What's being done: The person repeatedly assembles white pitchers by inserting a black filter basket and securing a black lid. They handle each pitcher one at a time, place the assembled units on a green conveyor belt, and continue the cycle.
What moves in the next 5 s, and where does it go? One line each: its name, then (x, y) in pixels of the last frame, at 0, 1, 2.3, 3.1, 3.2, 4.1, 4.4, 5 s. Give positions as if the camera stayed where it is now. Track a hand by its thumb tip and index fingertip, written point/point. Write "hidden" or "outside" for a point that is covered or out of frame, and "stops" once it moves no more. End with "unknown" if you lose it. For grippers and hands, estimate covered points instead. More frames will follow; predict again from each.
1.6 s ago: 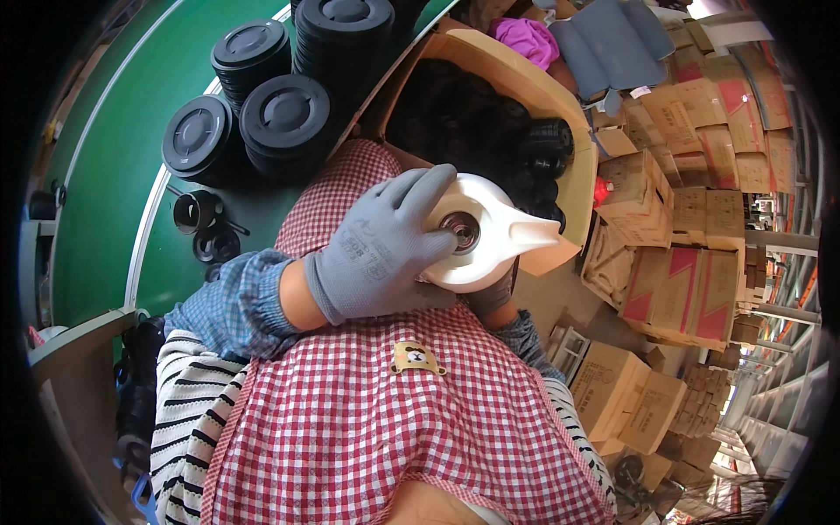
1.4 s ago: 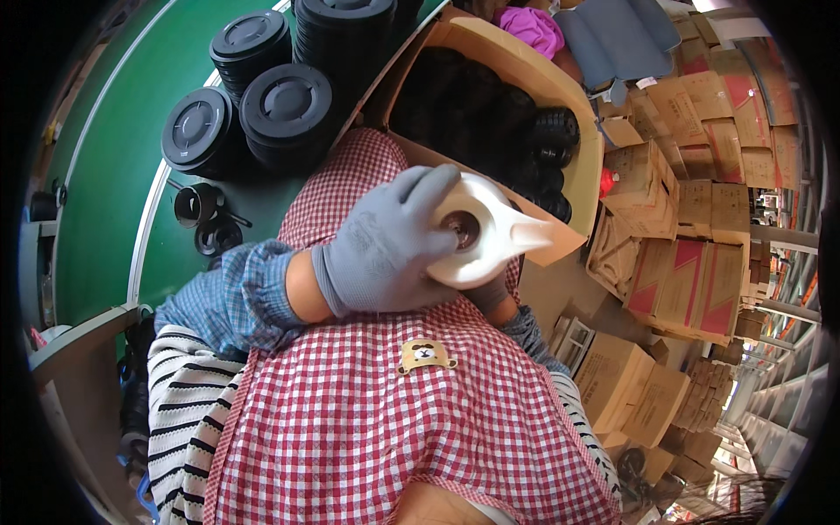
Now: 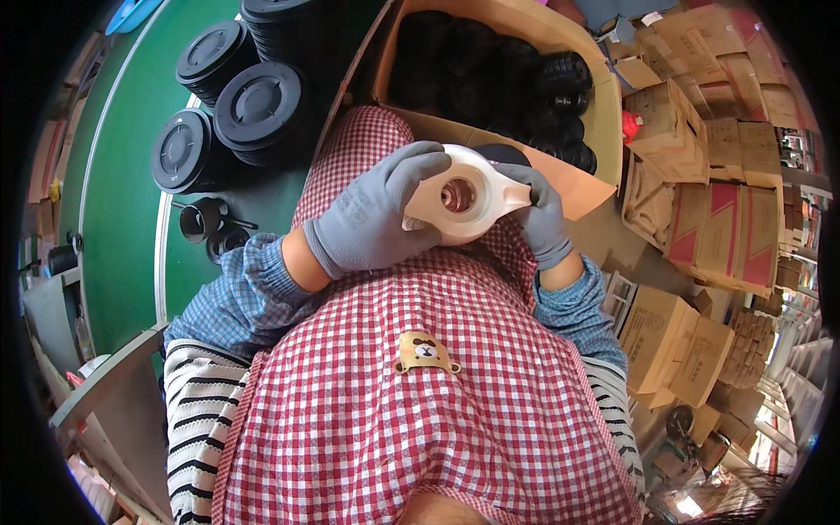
white pitcher: (466, 197) (445, 210) (453, 170) (438, 169) (451, 175) (457, 180) (455, 175) (377, 40)
left hand: (430, 240)/(449, 154) (470, 149)/(482, 148) (505, 143)/(493, 152) (494, 151)/(493, 152) (509, 161)/(495, 160) (457, 117)/(470, 116) (372, 156)/(359, 189) (219, 125)/(279, 82)
right hand: (495, 199)/(498, 169) (482, 174)/(510, 112) (480, 210)/(460, 140) (468, 204)/(425, 152) (447, 196)/(411, 140) (536, 100)/(525, 76) (513, 139)/(492, 114) (589, 138)/(623, 61)

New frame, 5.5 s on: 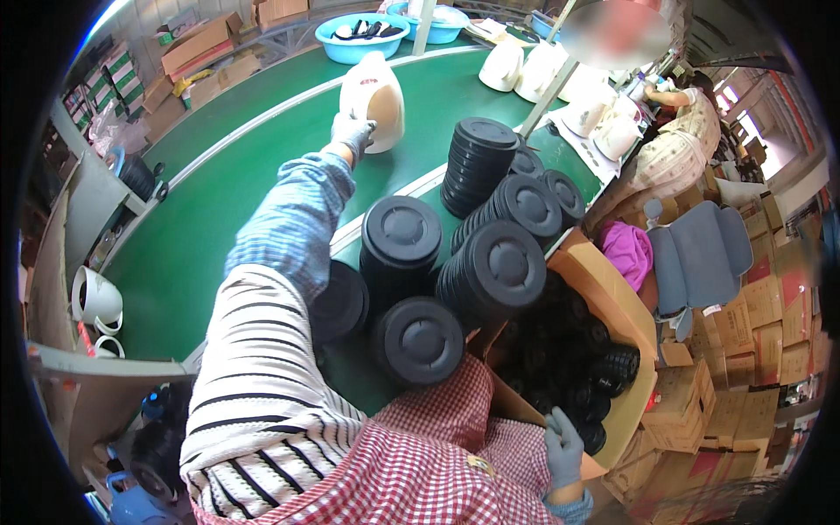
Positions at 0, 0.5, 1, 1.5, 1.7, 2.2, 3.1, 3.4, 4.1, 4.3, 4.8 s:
white pitcher: (373, 102) (377, 119) stops
white pitcher: (96, 298) (96, 298) (90, 292) (93, 286) (120, 239) (411, 262) (461, 457) (400, 441) (337, 409) (355, 408) (414, 445)
round black base lid: (423, 341) (423, 341) (423, 341) (423, 341) (423, 341) (423, 341) (423, 341) (423, 341) (413, 327) (469, 349) (472, 468)
left hand: (373, 123)/(367, 112) (337, 129)/(321, 115) (119, 254)/(96, 256) (111, 281)/(103, 281) (137, 231)/(132, 226) (391, 290)/(422, 276) (420, 456)/(455, 421) (328, 391)/(367, 369) (296, 381)/(327, 357) (323, 386)/(356, 363) (421, 429)/(461, 412)
right hand: (547, 432)/(555, 412) (548, 422)/(555, 404) (548, 411)/(552, 395) (568, 445)/(574, 437) (588, 431)/(595, 421) (626, 319)/(608, 218) (548, 488)/(535, 431) (463, 466)/(460, 416) (409, 371)/(395, 298) (449, 414)/(481, 296) (456, 521)/(472, 434)

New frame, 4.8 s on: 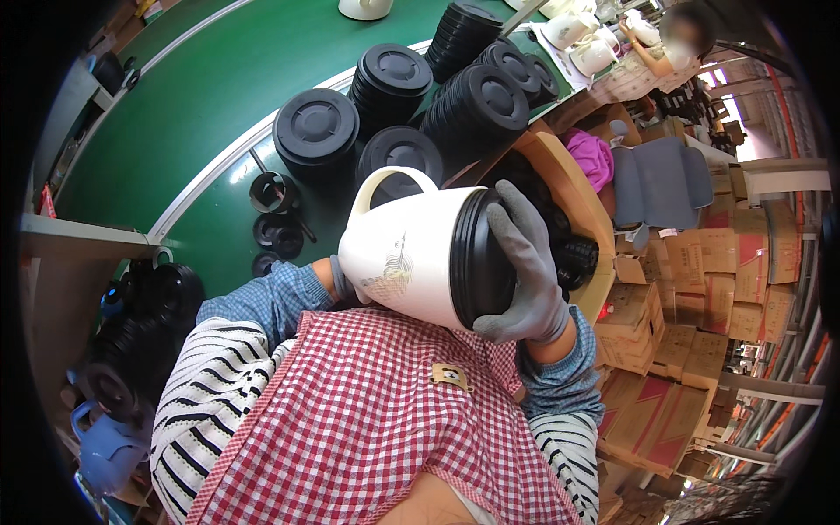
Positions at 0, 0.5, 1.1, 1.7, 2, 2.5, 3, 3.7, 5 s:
white pitcher: (409, 256) (427, 252) (450, 271) (467, 245) (457, 286) (486, 265) (532, 295) (527, 297) (511, 312)
round black base lid: (483, 259) (510, 262) (529, 299) (559, 284) (532, 325) hidden hidden hidden (533, 306)
metal socket wrench with rod handle: (272, 192) (272, 192) (272, 192) (272, 192) (272, 192) (272, 192) (272, 192) (272, 192) (375, 174)
left hand: (413, 246)/(451, 235) (403, 233)/(437, 215) (420, 233)/(451, 215) (409, 216)/(439, 194) (431, 254)/(463, 236) (462, 244)/(469, 208) (484, 330)/(527, 293) (484, 327)/(511, 292) (340, 189)/(332, 117)
right hand: (469, 335)/(485, 209) (506, 296)/(520, 207) (498, 362)/(556, 266) (558, 314)/(558, 236) (499, 388)/(556, 283) (554, 309)/(548, 276) (555, 320)/(546, 291) (560, 323)/(549, 297) (539, 290)/(537, 241)

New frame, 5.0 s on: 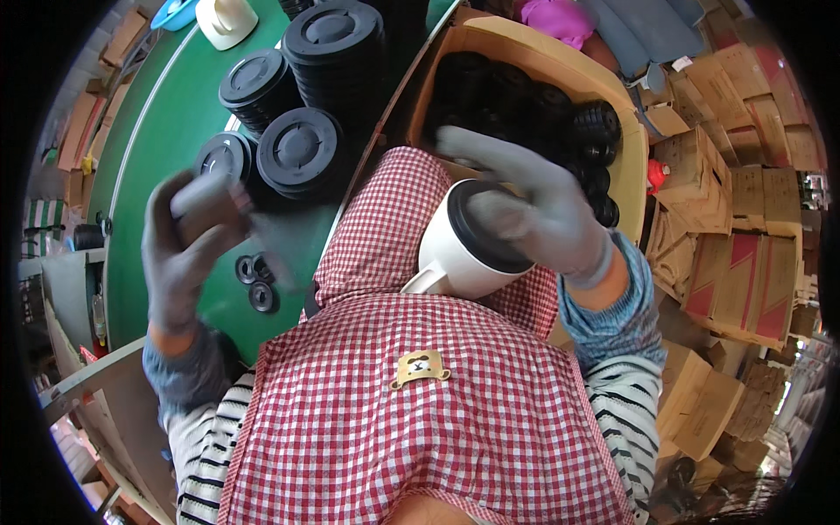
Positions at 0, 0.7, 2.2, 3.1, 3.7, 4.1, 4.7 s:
white pitcher: (466, 245) (480, 241) (480, 241) (480, 241) (480, 241) (458, 236) (111, 143)
round black base lid: (491, 226) (491, 233) (486, 188) (500, 245) (480, 222) (471, 200) hidden
metal socket wrench with rod handle: (213, 210) (505, 207) (497, 200) (513, 204) (495, 205) (565, 191) (342, 187)
left hand: (224, 228)/(197, 174) (475, 175)/(479, 162) (533, 311)/(536, 284) (500, 223)/(516, 183) (524, 157)/(522, 152) (402, 282)/(419, 284) (87, 231)/(93, 203)
right hand: (476, 205)/(458, 139) (550, 217)/(521, 181) (603, 140)/(494, 106) (512, 208)/(495, 191) (512, 241)/(506, 169) (566, 239)/(569, 197) (414, 196)/(366, 156)

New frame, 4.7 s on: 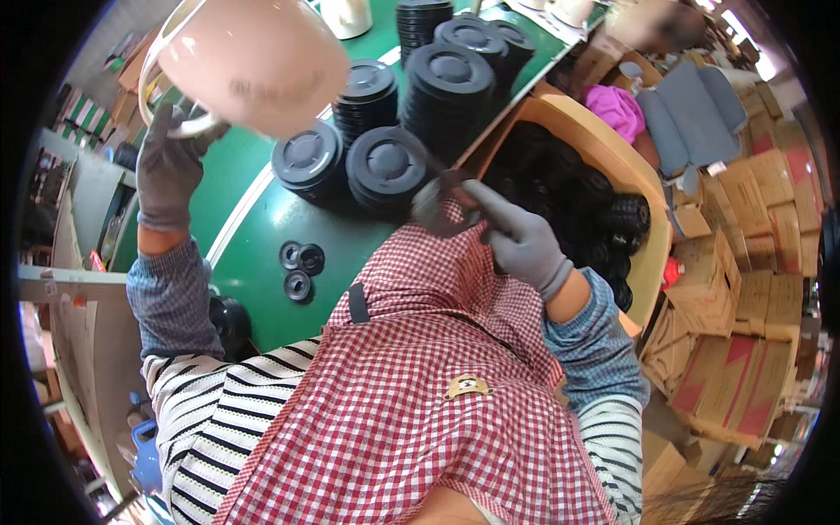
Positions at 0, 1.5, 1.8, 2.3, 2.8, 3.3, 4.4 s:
white pitcher: (249, 63) (311, 33) stops
white pitcher: hidden (121, 295) (110, 297) (191, 87) (541, 178) (455, 233) (366, 227)
round black base lid: (449, 70) (449, 70) (449, 70) (449, 70) (449, 70) (449, 70) (463, 57)
metal socket wrench with rod handle: (444, 203) (334, 232) stops
left hand: (176, 131)/(192, 109) (131, 238)/(106, 255) (134, 285)/(124, 303) (187, 112)/(187, 101) (446, 208)/(481, 181) (418, 247)/(451, 243) (360, 211)/(388, 204)
right hand: (495, 232)/(470, 186) (515, 246)/(512, 230) (545, 279)/(541, 263) (507, 158)/(487, 122) (606, 171)/(584, 165) (532, 214)/(505, 190) (438, 85)/(469, 32)

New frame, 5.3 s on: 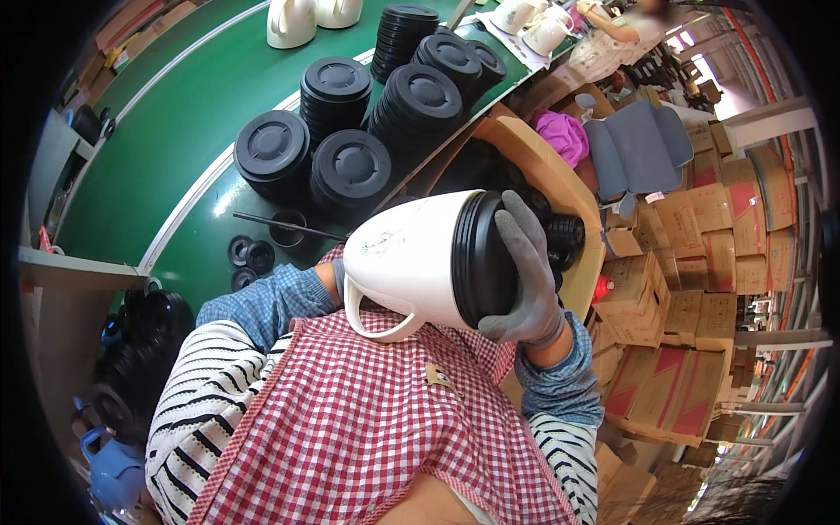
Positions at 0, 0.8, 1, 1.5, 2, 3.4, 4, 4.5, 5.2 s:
white pitcher: (409, 260) (422, 259) (427, 266) (430, 268) (432, 268) (430, 296) (434, 291) (431, 261) (440, 249)
round black base lid: (486, 259) (502, 271) (504, 276) (506, 278) (511, 281) (503, 311) (514, 303) (495, 257) (518, 272)
left hand: (404, 250)/(437, 252) (379, 197)/(416, 210) (389, 211)/(426, 227) (400, 217)/(436, 231) (398, 210)/(439, 226) (396, 235)/(432, 253) (383, 229)/(431, 252) (407, 233)/(450, 249) (381, 188)/(424, 205)
right hand: (471, 336)/(497, 215) (485, 353)/(523, 230) (493, 347)/(510, 230) (483, 346)/(509, 237) (488, 360)/(518, 244) (480, 392)/(494, 292) (501, 353)/(521, 243) (534, 338)/(579, 225) (502, 332)/(549, 236)

